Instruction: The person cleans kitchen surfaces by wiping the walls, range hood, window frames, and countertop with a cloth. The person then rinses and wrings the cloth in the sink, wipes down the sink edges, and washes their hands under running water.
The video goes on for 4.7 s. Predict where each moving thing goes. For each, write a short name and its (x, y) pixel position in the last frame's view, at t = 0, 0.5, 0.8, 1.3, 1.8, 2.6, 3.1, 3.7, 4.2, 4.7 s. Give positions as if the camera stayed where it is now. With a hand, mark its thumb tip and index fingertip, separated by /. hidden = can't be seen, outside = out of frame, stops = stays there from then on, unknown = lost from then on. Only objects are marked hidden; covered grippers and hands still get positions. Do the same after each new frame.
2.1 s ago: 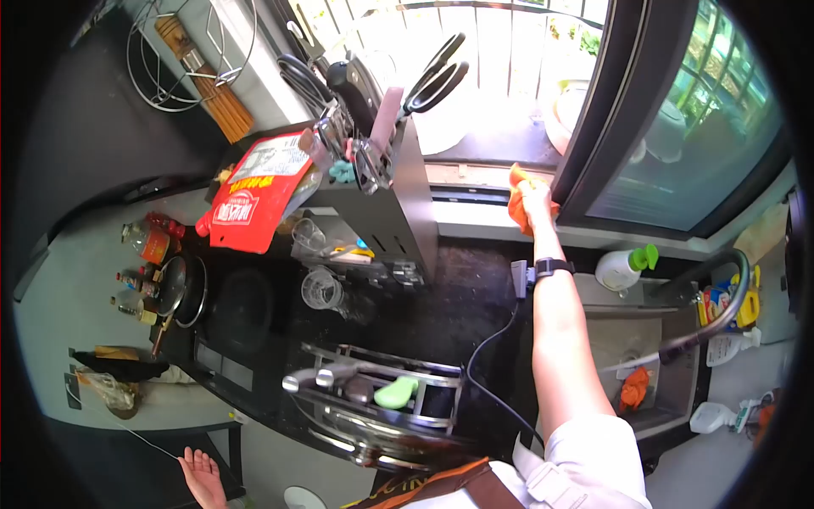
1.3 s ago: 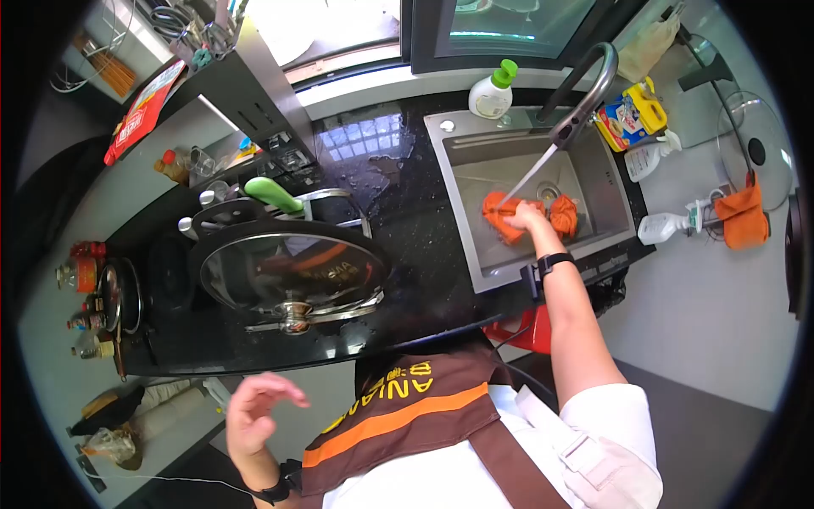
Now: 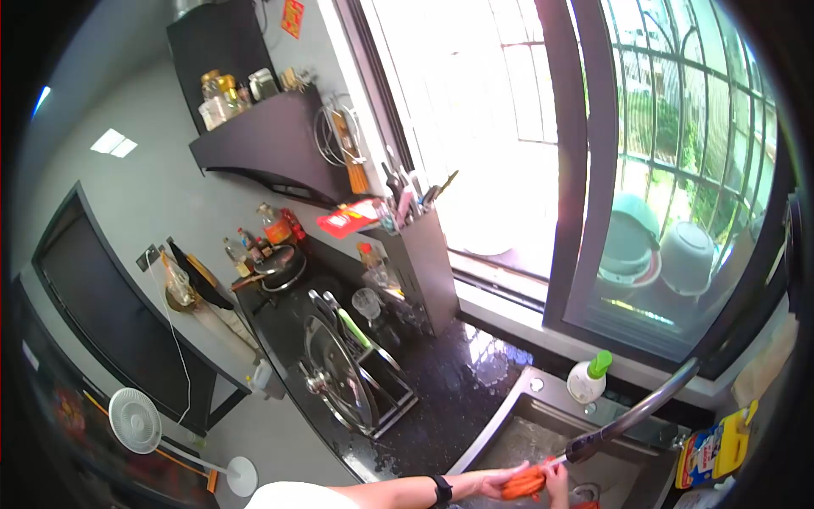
orange cleaning cloth: (524, 482) (537, 477) (530, 483) (516, 495) (446, 493) (312, 472) (277, 429) (250, 393) (229, 386) (227, 333)
red plastic stool: outside outside outside outside outside outside (386, 505) (320, 441) stops
left hand: (531, 464)/(539, 477) (551, 476)/(552, 487) unknown
right hand: (544, 462)/(544, 458) (534, 474)/(530, 471) unknown

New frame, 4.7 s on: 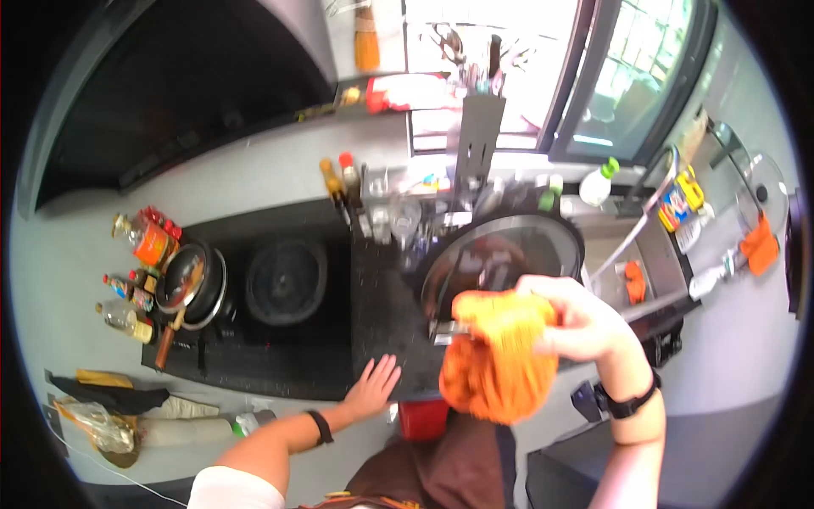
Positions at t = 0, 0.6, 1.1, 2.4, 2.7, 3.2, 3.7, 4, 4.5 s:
orange cleaning cloth: (499, 355) (697, 222) hidden hidden hidden hidden hidden hidden hidden
right hand: (525, 347)/(511, 317) (702, 190)/(687, 190) unknown

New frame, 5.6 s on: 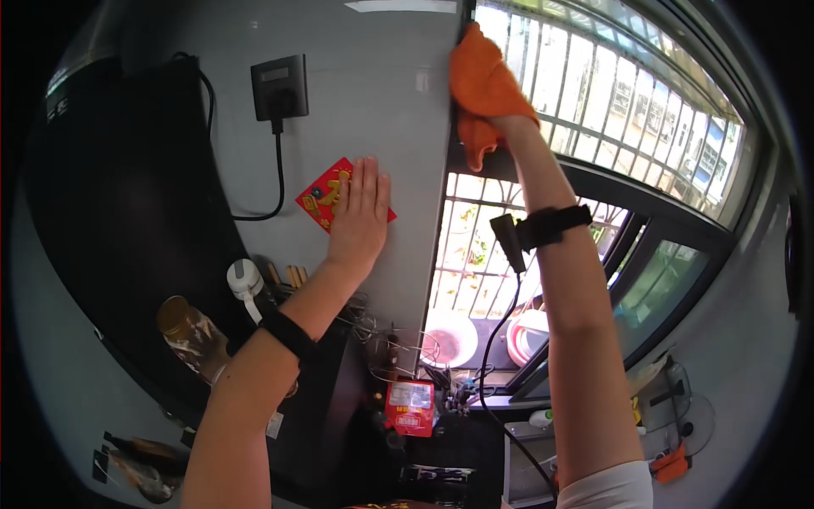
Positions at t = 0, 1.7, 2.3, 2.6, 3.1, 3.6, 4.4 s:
orange cleaning cloth: (483, 89) (558, 190) (481, 274) (386, 111) (296, 216) (240, 184) (242, 198)
left hand: (375, 208)/(381, 169) (371, 207)/(378, 171) (276, 452)/(271, 419) (105, 313)/(72, 280) (106, 305)/(74, 267) stops
right hand: (453, 75)/(460, 55) (546, 166)/(546, 161) (490, 242)/(452, 227) (391, 105)/(392, 78) (295, 232)/(282, 215) (229, 191)/(224, 168) (233, 211)/(224, 187)

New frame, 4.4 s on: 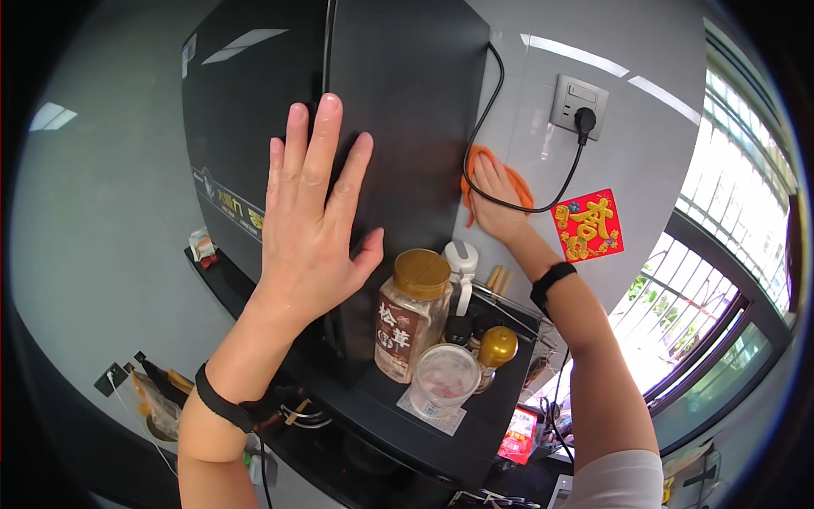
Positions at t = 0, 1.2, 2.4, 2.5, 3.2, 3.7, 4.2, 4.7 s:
orange cleaning cloth: (493, 182) (550, 16) (466, 137) (459, 165) outside (329, 165) (308, 323) (300, 341)
right hand: (477, 190)/(477, 163) (529, 14)/outside (472, 112)/(475, 106) (466, 128)/(464, 129) outside (283, 235)/(277, 215) (276, 327)/(259, 303) outside/(451, 508)

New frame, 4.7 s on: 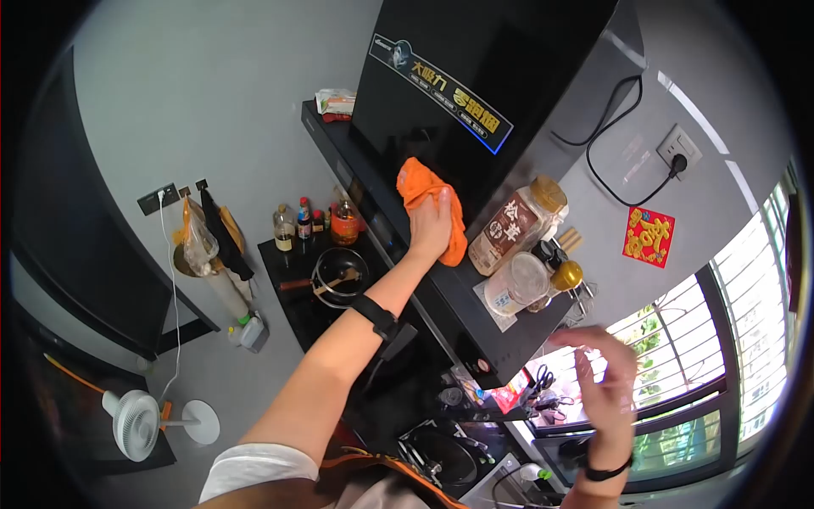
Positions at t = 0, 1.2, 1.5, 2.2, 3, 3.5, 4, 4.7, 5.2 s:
orange cleaning cloth: (430, 204) (393, 23) (357, 145) (504, 365) (546, 348) (664, 287) (666, 276) (728, 248) (736, 384)
left hand: (448, 183)/(439, 181) (409, 12)/(409, 9) (364, 130)/(362, 122) (513, 356)/(519, 345) (547, 397)/(564, 380) (470, 425)/(482, 426) (486, 426)/(498, 427) (666, 287)/(699, 246) (661, 285)/(701, 251)
right hand: (573, 343)/(562, 329) (508, 347)/(505, 345) (509, 345)/(504, 343) (526, 371)/(529, 362) (537, 356)/(545, 349) (646, 286)/(659, 271) (647, 283)/(653, 265) (729, 243)/(743, 237) (741, 374)/(747, 372)

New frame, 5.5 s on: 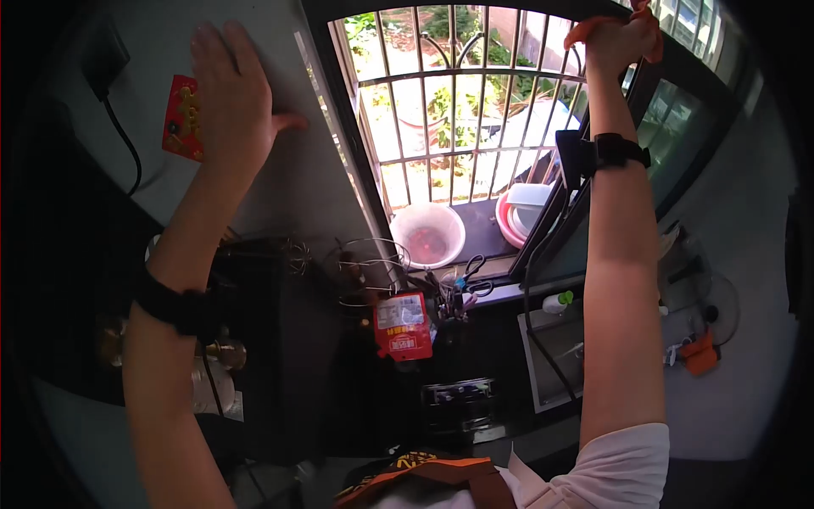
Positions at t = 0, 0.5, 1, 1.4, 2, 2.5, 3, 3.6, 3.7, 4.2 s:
orange cleaning cloth: (617, 28) (368, 154) (376, 204) (318, 76) (384, 225) (355, 147) (403, 229) (593, 135) (576, 181) (620, 90)
dark-framed sliding window panel: (661, 146) (661, 146) (661, 146) (661, 146) (661, 146) (661, 146) (661, 146) (661, 146) (661, 146) (643, 175)
left hand: (297, 105)/(239, 19) (297, 104)/(245, 20) (294, 104)/(240, 22) (291, 99)/(241, 23) (288, 118)/(227, 28) (266, 115)/(228, 31) (286, 103)/(247, 23) (254, 104)/(233, 27) (244, 104)/(232, 27) (256, 109)/(233, 23)
right hand: (625, 13)/(633, 3) (369, 155)/(360, 150) (376, 180)/(372, 186) (333, 59)/(323, 62) (380, 221)/(382, 212) (351, 141)/(354, 116) (399, 210)/(393, 208) (585, 147)/(591, 129) (566, 187)/(575, 173) (619, 86)/(631, 70)

